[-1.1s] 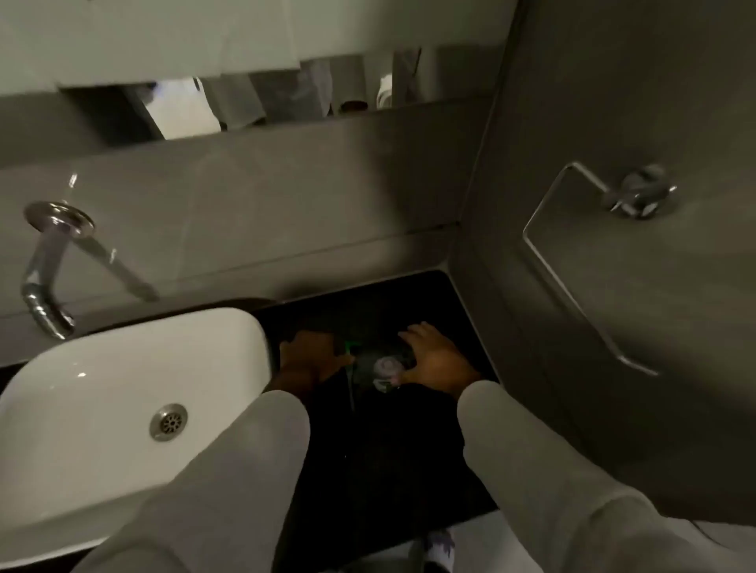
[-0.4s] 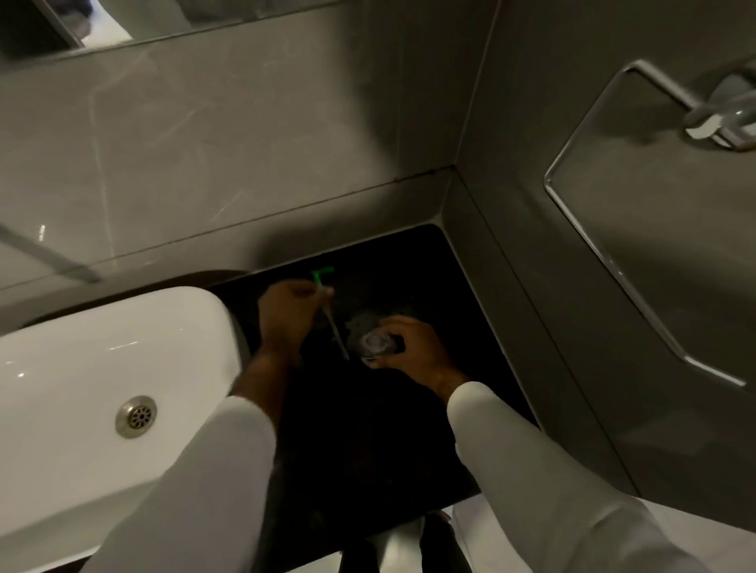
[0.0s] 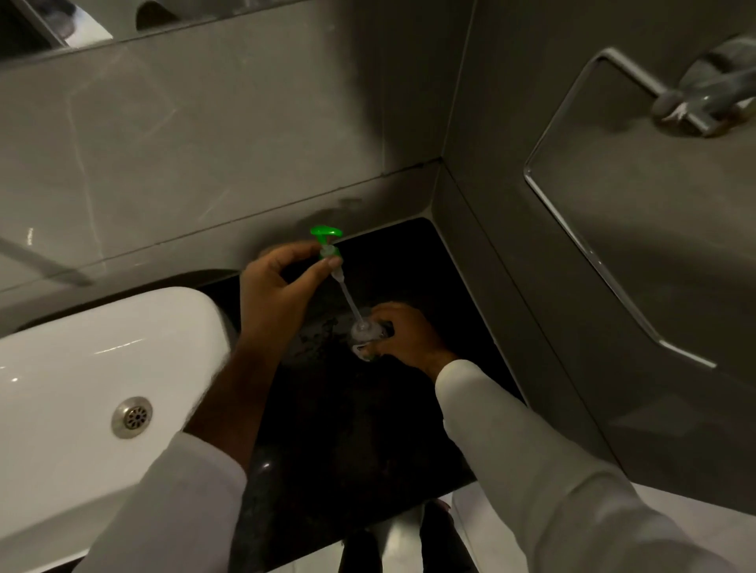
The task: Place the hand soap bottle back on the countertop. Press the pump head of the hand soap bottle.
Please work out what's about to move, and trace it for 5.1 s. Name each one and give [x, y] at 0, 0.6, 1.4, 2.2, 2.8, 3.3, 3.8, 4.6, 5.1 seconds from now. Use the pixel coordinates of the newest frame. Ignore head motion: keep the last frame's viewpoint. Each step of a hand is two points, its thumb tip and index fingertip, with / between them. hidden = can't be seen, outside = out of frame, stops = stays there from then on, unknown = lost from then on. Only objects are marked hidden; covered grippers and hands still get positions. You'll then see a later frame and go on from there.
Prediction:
green soap pump with dip tube: [331, 250] [364, 301] [362, 322] [370, 320] [364, 310] stops
left hand: [335, 262]/[324, 249] [363, 313]/[359, 293] [372, 338]/[367, 303] [369, 333]/[351, 292] [372, 326]/[362, 304] [377, 325]/[357, 296] [378, 322]/[360, 305] [371, 324]/[367, 313] [364, 312]/[358, 303]

